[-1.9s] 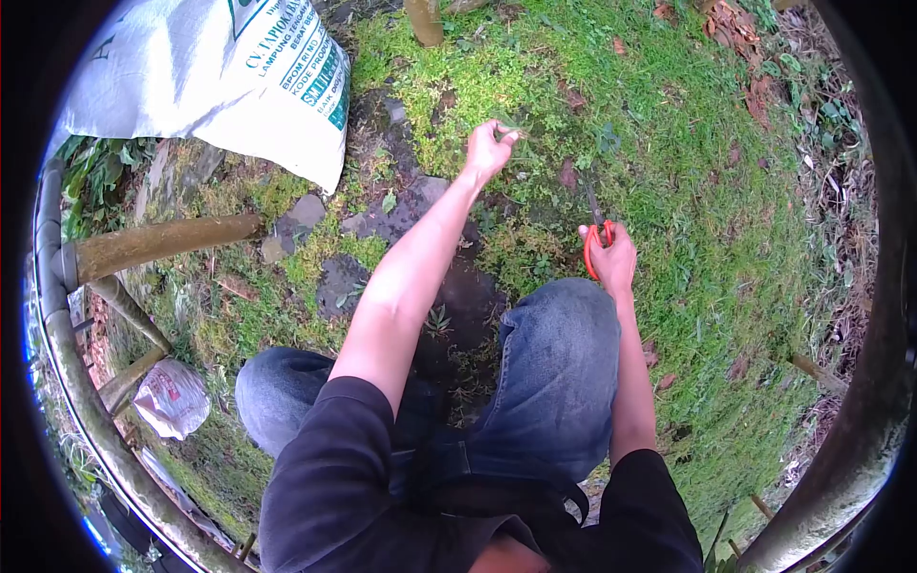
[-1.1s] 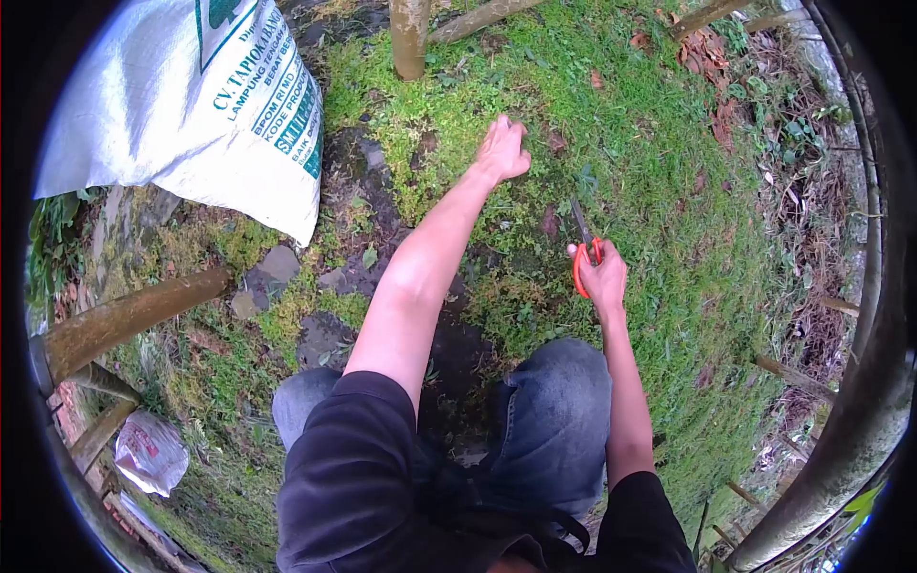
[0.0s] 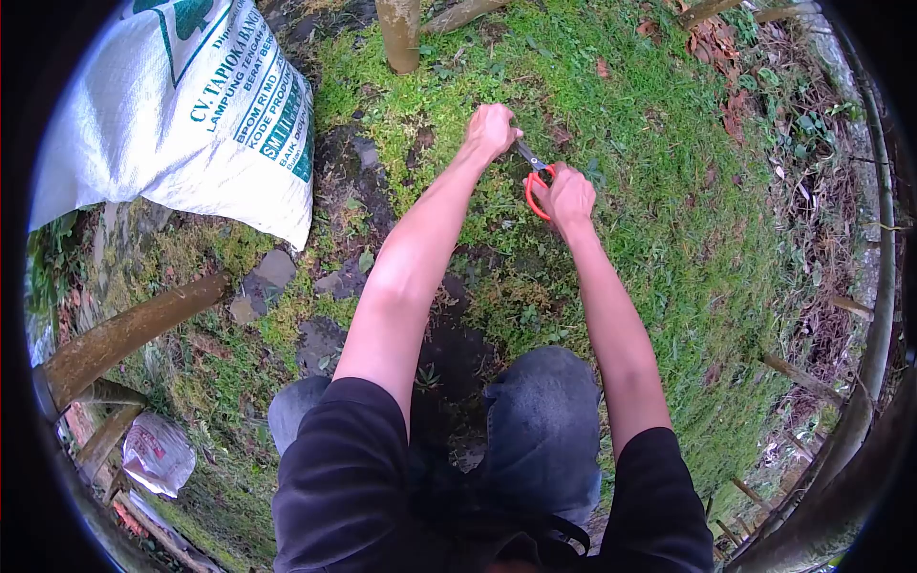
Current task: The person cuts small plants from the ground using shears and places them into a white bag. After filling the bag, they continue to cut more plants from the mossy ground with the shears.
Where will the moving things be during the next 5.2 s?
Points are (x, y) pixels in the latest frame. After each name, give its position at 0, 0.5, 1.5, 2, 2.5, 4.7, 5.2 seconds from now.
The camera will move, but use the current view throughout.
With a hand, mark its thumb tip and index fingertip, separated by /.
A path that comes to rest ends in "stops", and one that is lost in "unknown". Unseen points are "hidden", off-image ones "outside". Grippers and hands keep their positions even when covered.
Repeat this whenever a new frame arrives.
orange-handled shears: (540, 172) (575, 221) (601, 239) (585, 213) (612, 234) (474, 252) (414, 300)
left hand: (521, 132)/(508, 126) (547, 126)/(535, 114) (574, 170)/(569, 160) (577, 167)/(571, 155) (596, 125)/(582, 120) (163, 310)/(142, 284) (356, 357)/(344, 351)
right hand: (533, 183)/(556, 175) (557, 224)/(585, 233) (584, 240)/(609, 255) (574, 217)/(597, 224) (598, 228)/(613, 247) (451, 274)/(475, 261) (405, 324)/(425, 295)

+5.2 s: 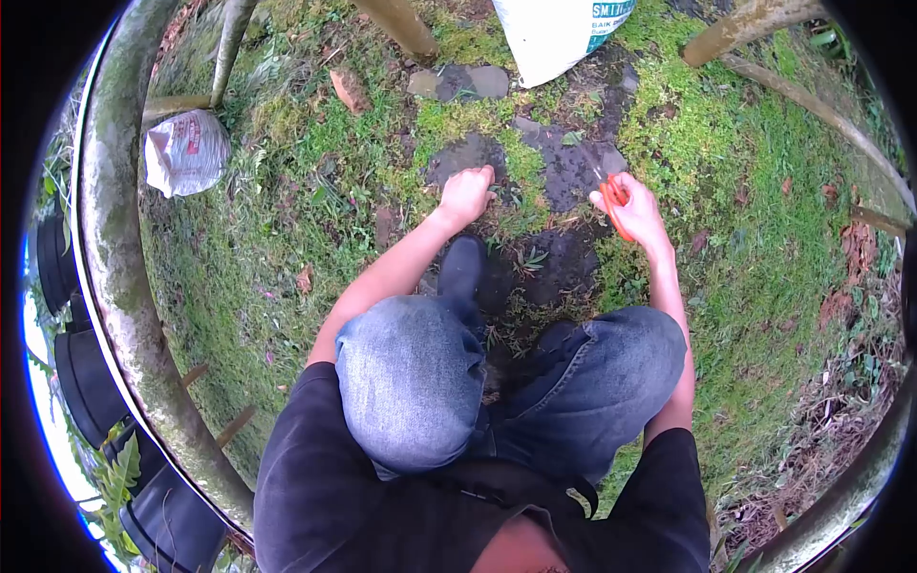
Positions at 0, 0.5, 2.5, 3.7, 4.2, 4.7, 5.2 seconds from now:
orange-handled shears: (608, 189) (551, 202) (681, 138) (602, 178) (578, 186) stops
large white woven sack with green print: (559, 32) (559, 32) outside outside outside outside outside
right hand: (590, 197)/(613, 195) (547, 215)/(564, 193) (667, 138)/(690, 151) (598, 189)/(615, 186) (588, 193)/(602, 173) unknown

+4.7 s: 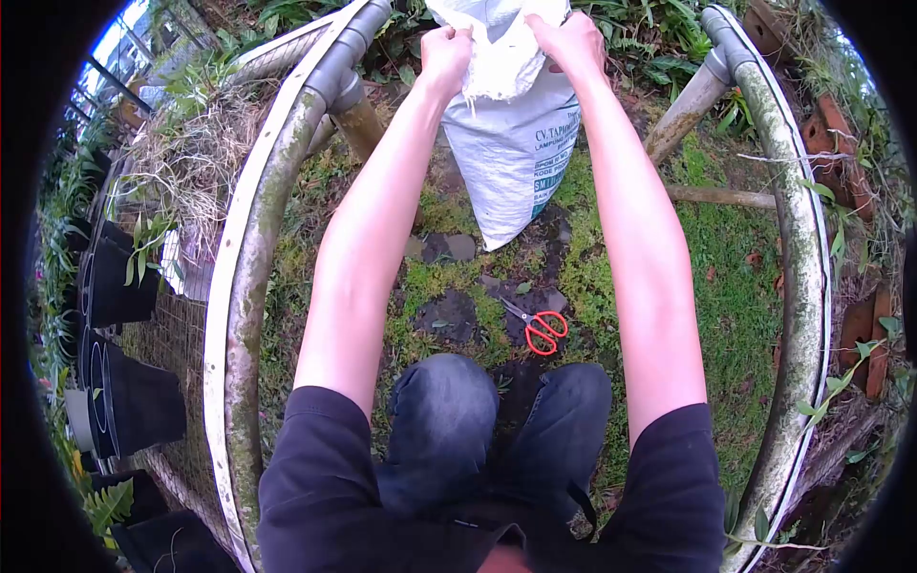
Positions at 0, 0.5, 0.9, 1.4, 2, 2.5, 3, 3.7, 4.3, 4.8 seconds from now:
large white woven sack with green print: (509, 115) (528, 105) (534, 113) (522, 116) (519, 120) (558, 158) (563, 163) (576, 177) (560, 170) (549, 144)
left hand: (464, 26)/(469, 32) (439, 59)/(456, 49) (463, 86)/(466, 84) (466, 97)/(439, 90) (465, 62)/(471, 63) (514, 101)/(540, 108) (514, 114)/(537, 127) (565, 103)/(547, 86) (524, 87)/(529, 99) (514, 142)/(479, 135)
right hand: (540, 19)/(578, 23) (637, 86)/(606, 77) (632, 121)/(622, 109) (613, 95)/(653, 93) (551, 74)/(571, 68) (631, 156)/(618, 151) (610, 119)/(604, 100) (606, 120)/(598, 125) (632, 169)/(627, 168) (642, 144)/(615, 136)

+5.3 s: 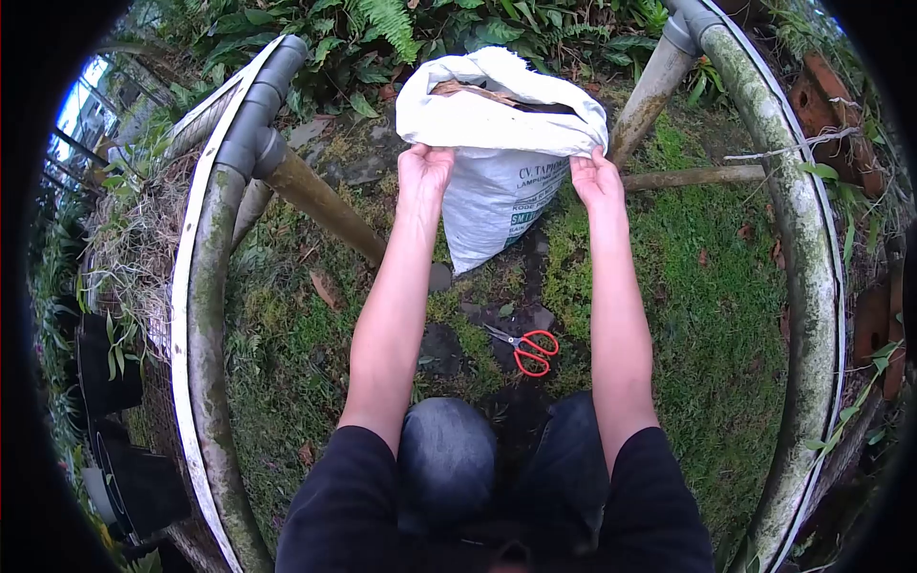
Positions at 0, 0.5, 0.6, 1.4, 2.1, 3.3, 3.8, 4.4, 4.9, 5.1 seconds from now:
large white woven sack with green print: (502, 150) (504, 146) (503, 146) (522, 176) (553, 182) (540, 166) (538, 162) (534, 187) (528, 173) (524, 160)
left hand: (420, 137)/(427, 118) (435, 113)/(374, 106) (447, 86)/(410, 72) (428, 110)/(445, 117) (483, 122)/(446, 112) (445, 127)/(427, 113) (494, 187)/(514, 166) (491, 246)/(502, 190) (499, 209)/(499, 193) (472, 176)/(457, 157)
right hand: (593, 143)/(588, 136) (621, 152)/(635, 147) (588, 110)/(619, 97) (630, 170)/(610, 165) (551, 113)/(550, 118) (653, 150)/(644, 152) (630, 179)/(642, 175) (621, 193)/(629, 187) (570, 163)/(600, 166) (565, 180)/(600, 165)

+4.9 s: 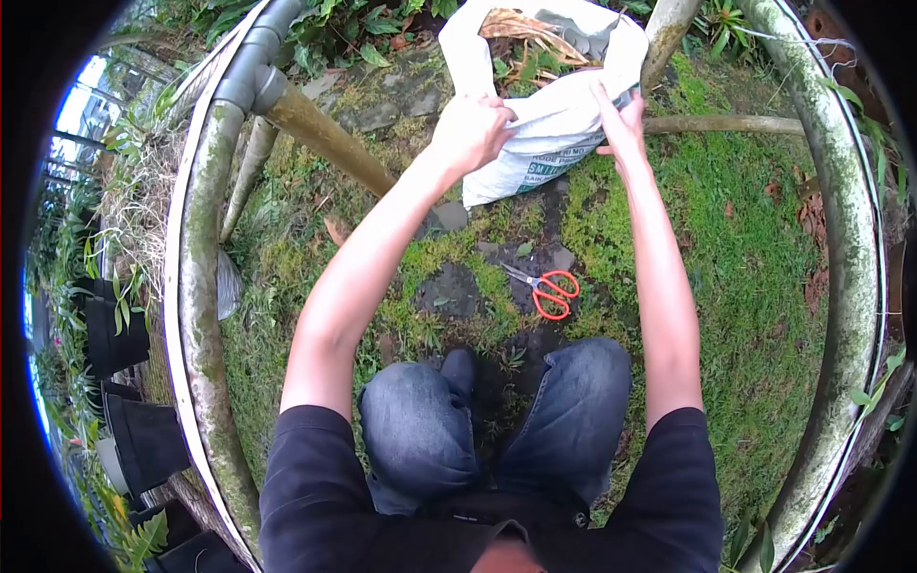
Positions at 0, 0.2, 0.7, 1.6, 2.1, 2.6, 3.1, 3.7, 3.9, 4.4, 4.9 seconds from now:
orange-handled shears: (543, 288) (543, 288) (543, 288) (543, 288) (543, 288) (543, 288) (540, 284) (532, 278) (531, 274) (439, 238) (427, 244)
large white woven sack with green print: (540, 97) (536, 86) (556, 90) (474, 113) (447, 139) (452, 140) (455, 154) stops
left hand: (510, 133)/(510, 117) (479, 97)/(463, 80) (485, 25)/(488, 38) (383, 132)/(405, 119) (365, 152)/(386, 138) (352, 171)/(379, 164) (425, 240)/(425, 233) (378, 244)/(379, 246) (385, 246)/(380, 248) stops
right hand: (584, 87)/(618, 96) (582, 109)/(619, 96) (627, 122)/(643, 118) (574, 87)/(556, 78) (515, 51)/(501, 53) (545, 146)/(555, 143) (550, 298)/(551, 277) (540, 291)/(548, 277) (546, 280)/(550, 265) (452, 246)/(447, 230) (430, 244)/(434, 240)

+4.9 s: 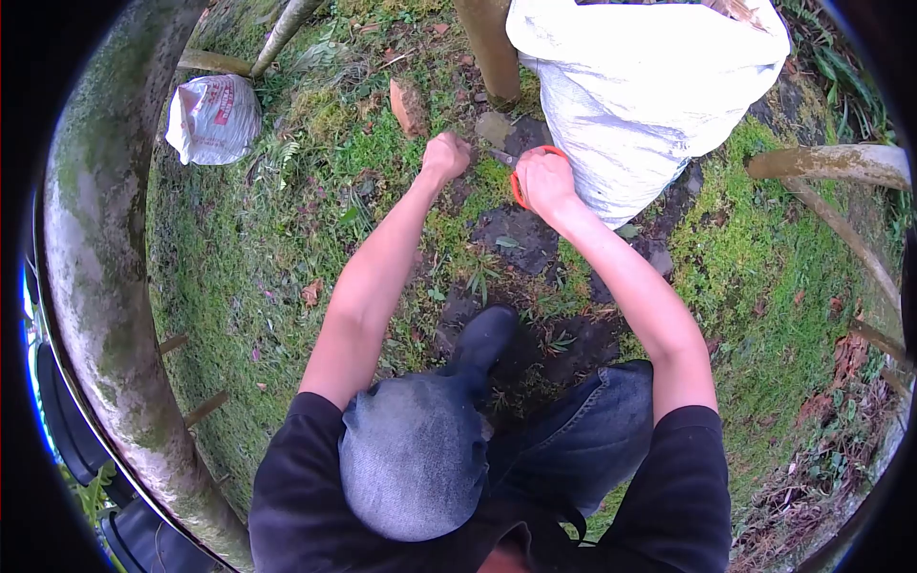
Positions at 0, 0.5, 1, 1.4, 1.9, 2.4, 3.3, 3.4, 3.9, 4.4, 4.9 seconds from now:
orange-handled shears: (520, 168) (518, 166) (578, 223) (568, 267) (549, 284) (527, 284) (524, 284) (524, 284) (526, 282) (528, 278) (536, 283)
left hand: (465, 147)/(461, 149) (464, 147)/(461, 151) (482, 190)/(467, 196) (492, 286)/(488, 251) (474, 260)/(468, 249) (479, 254)/(465, 252) (481, 250)/(463, 249) (482, 252)/(465, 250) (483, 258)/(471, 261) (484, 260)/(472, 262) (478, 243)/(472, 243)
right hand: (528, 172)/(533, 168) (527, 177)/(527, 180) (568, 248)/(594, 218) (555, 286)/(583, 255) (546, 300)/(565, 271) (532, 288)/(541, 270) (526, 293)/(538, 272) (525, 293)/(538, 272) (529, 288)/(537, 271) (536, 277)/(539, 265) (537, 283)/(549, 271)

